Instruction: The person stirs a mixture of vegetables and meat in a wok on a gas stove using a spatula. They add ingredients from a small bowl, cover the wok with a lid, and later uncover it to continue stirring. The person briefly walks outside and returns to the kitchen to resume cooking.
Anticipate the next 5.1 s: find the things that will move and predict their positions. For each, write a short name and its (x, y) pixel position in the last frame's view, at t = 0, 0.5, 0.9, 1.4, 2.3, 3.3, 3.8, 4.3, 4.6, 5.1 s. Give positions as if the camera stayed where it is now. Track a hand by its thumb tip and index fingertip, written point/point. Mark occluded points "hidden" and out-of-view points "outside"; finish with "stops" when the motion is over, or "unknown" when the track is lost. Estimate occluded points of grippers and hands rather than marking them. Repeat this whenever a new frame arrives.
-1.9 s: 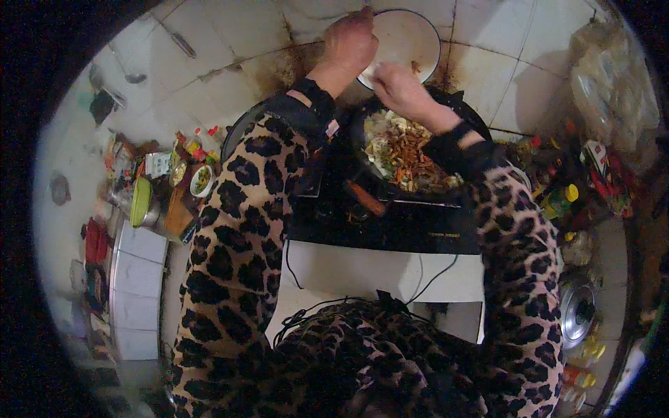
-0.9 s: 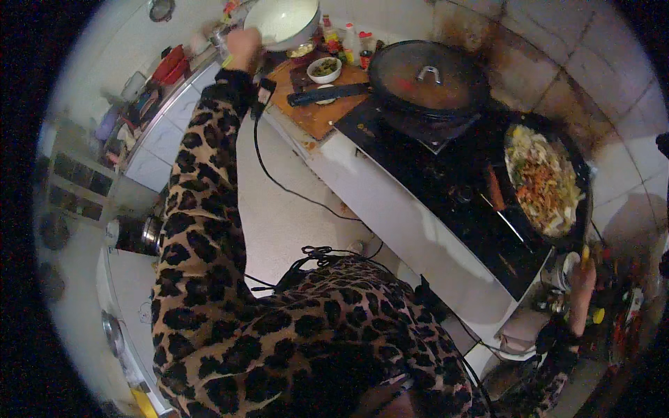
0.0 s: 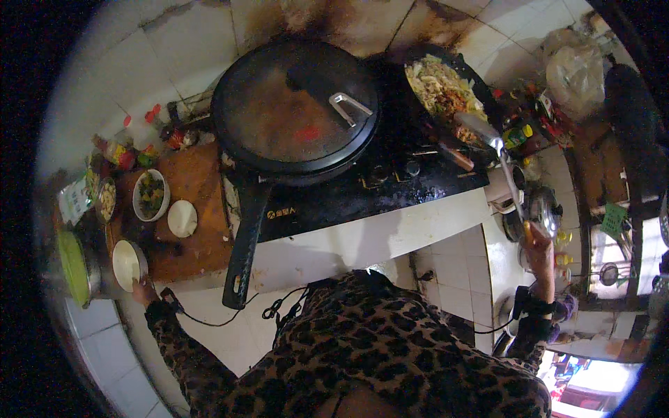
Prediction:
metal spatula with yellow handle: (507, 172) (501, 126) (495, 126) (527, 107) (505, 124) (522, 115) (537, 95) (482, 100) (493, 95) (519, 86)
left hand: (145, 277)/(137, 277) (148, 315)/(144, 318) (269, 375)/(238, 363) (439, 160)/(434, 160) (448, 151)/(441, 155) stops
right hand: (525, 241)/(528, 223) (511, 168)/(512, 159) (519, 171)/(519, 157) (551, 137)/(545, 137) (532, 136)/(533, 136) (547, 141)/(549, 130) (573, 114)/(572, 107) (503, 117)/(503, 110) (519, 119)/(518, 107) (559, 105)/(557, 96)

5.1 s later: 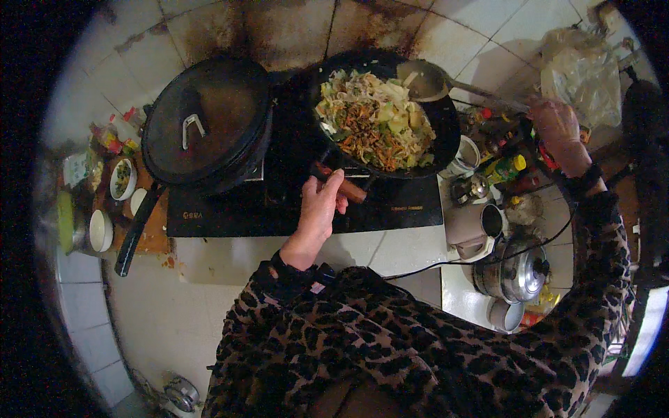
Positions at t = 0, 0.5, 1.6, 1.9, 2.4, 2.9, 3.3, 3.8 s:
metal spatula with yellow handle: (476, 92) (489, 134) (483, 143) (477, 105) (467, 128) (429, 49) (457, 87) (463, 146)
right hand: (536, 116)/(532, 103) (558, 145)/(563, 129) (518, 177)/(521, 182) (526, 134)/(524, 120) (529, 164)/(526, 149) (484, 56)/(476, 47) (536, 112)/(532, 100) (536, 180)/(531, 161)

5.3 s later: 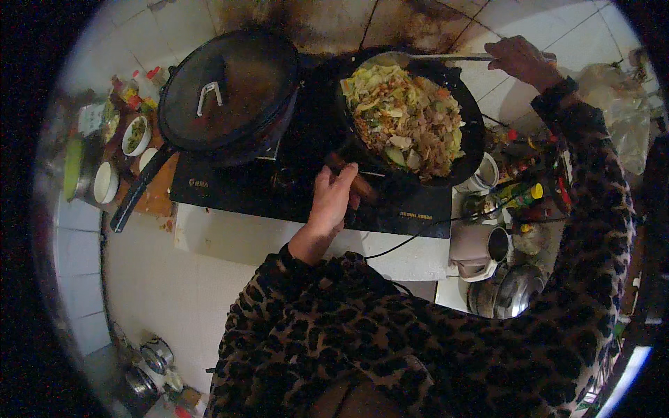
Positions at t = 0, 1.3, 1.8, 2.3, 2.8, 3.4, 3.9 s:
metal spatula with yellow handle: (444, 57) (479, 180) (520, 141) (480, 125) (509, 105) (470, 108) (451, 113)
right hand: (491, 62)/(490, 49) (518, 214)/(519, 197) (554, 164)/(567, 164) (502, 167)/(503, 151) (547, 156)/(547, 135) (515, 133)/(510, 120) (502, 138)/(500, 128)

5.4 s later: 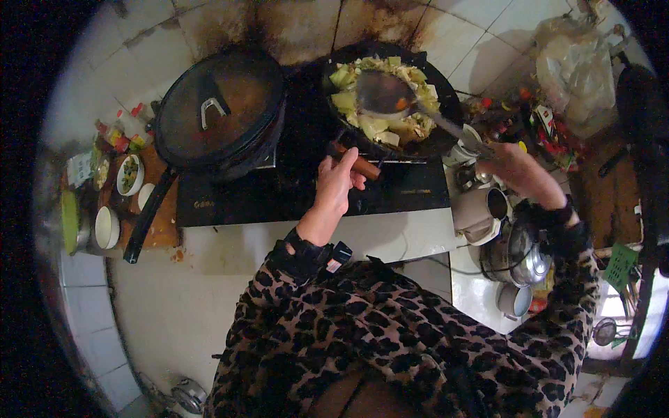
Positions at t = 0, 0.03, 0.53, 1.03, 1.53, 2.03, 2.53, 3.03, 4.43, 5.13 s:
metal spatula with yellow handle: (444, 123) (455, 118) (449, 92) (468, 106) (457, 94) (476, 88) (480, 109) (483, 88) (448, 152) (477, 87)
right hand: (477, 167)/(481, 157) (491, 164)/(493, 153) (480, 107)/(489, 108) (503, 144)/(509, 134) (497, 132)/(502, 123) (515, 103)/(513, 92) (531, 114)/(529, 97) (527, 88)/(523, 73) (461, 182)/(471, 181) (529, 111)/(526, 101)

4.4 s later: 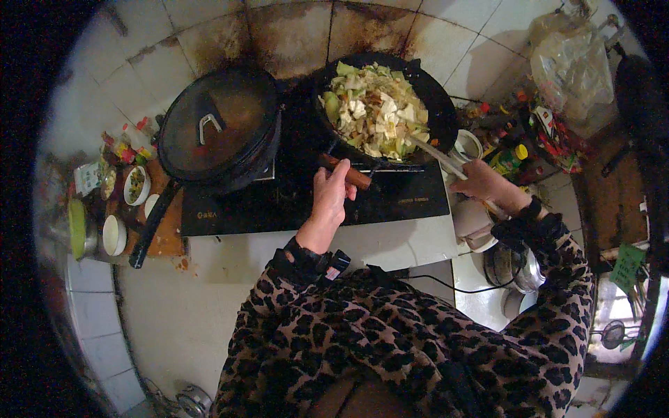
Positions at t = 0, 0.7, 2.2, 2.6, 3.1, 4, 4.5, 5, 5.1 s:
metal spatula with yellow handle: (441, 158) (465, 91) (461, 81) (446, 93) (404, 66) (453, 154) (418, 148) (429, 87) (421, 101)
right hand: (455, 188)/(465, 187) (520, 110)/(516, 101) (489, 98)/(496, 101) (493, 108)/(487, 104) (454, 79)/(449, 67) (501, 182)/(496, 170) (457, 186)/(466, 175) (455, 111)/(455, 108) (453, 121)/(453, 121)

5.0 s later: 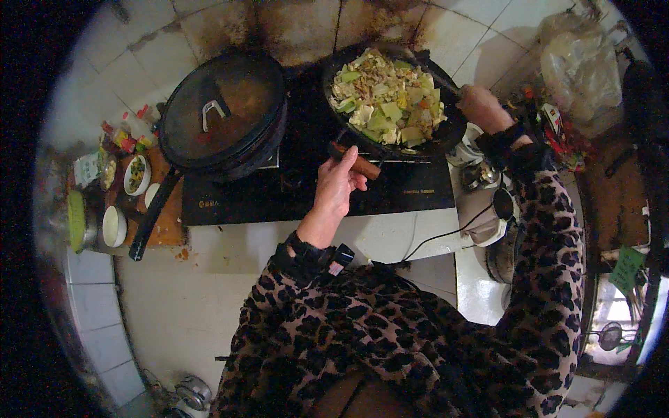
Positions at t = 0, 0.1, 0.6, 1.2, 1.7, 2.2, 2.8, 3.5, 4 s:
metal spatula with yellow handle: (439, 79) (430, 93) (438, 119) (463, 165) (455, 105) (445, 104) (474, 98) (432, 102) (463, 114)
left hand: (353, 148)/(355, 158) (353, 149)/(355, 159) (352, 150)/(356, 159) (353, 150)/(355, 160) (352, 150)/(354, 161) (354, 150)/(357, 161) (353, 151)/(357, 161) (344, 166)/(350, 180) (426, 212)/(422, 218)
right hand: (465, 105)/(465, 102) (463, 116)/(462, 115) (483, 157)/(488, 150) (505, 199)/(509, 195) (485, 144)/(491, 142) (492, 137)/(493, 131) (493, 142)/(492, 139) (468, 132)/(468, 125) (468, 168)/(474, 173)

